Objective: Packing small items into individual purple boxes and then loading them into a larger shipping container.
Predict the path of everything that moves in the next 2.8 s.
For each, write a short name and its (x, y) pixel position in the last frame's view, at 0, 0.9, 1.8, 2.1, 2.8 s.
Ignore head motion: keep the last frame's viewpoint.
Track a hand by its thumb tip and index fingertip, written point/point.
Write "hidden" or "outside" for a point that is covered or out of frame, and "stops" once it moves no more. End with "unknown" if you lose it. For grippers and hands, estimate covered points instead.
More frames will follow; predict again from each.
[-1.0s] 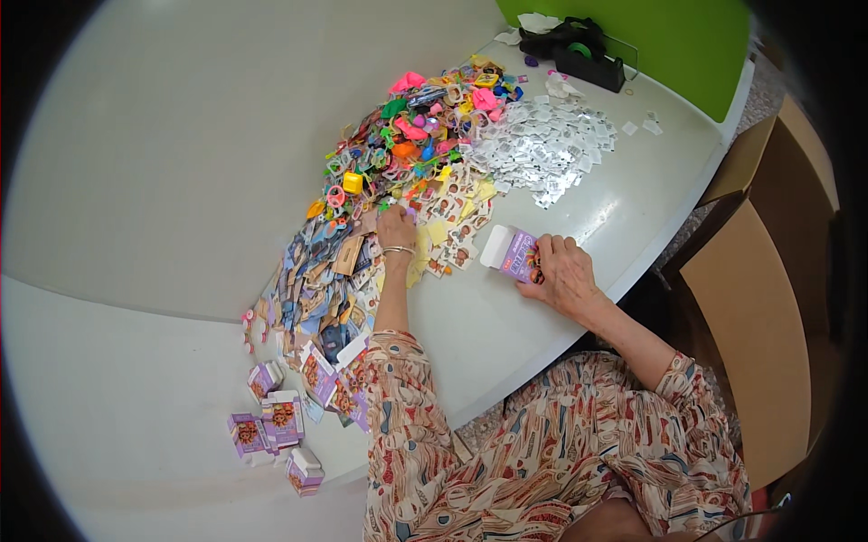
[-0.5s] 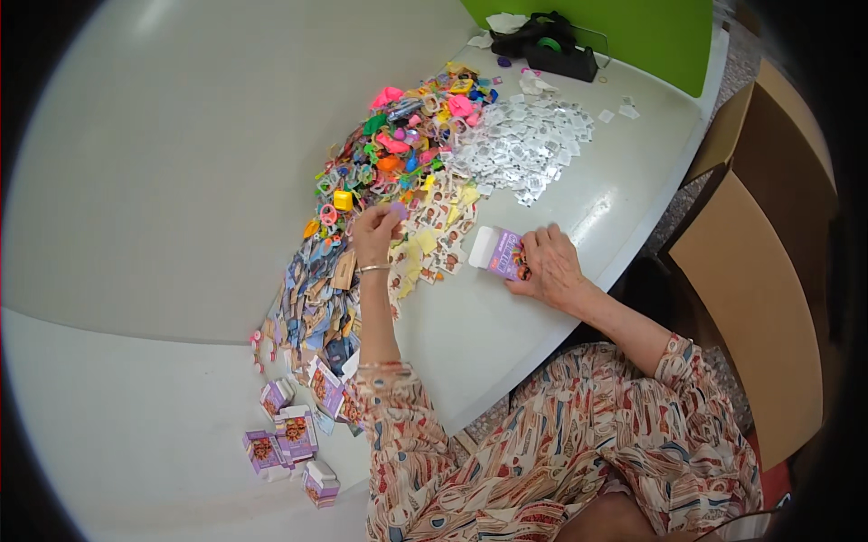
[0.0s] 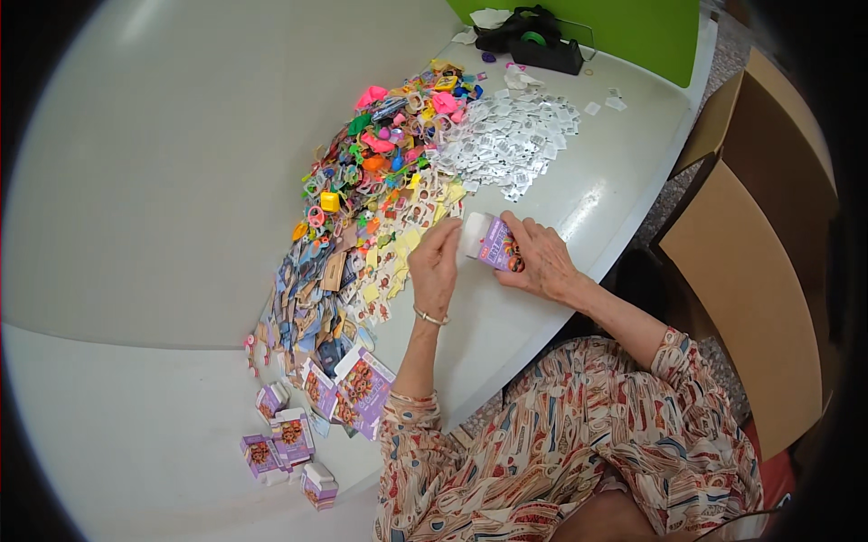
small purple box: (499, 244) (516, 254) stops
left hand: (462, 237)/(463, 227) (493, 256)/(501, 241) (503, 256)/(497, 244) (504, 261)/(493, 244) (506, 260)/(505, 239)
right hand: (505, 273)/(509, 213) (512, 280)/(507, 223) (512, 276)/(517, 231) (512, 275)/(518, 216) (513, 276)/(516, 221)

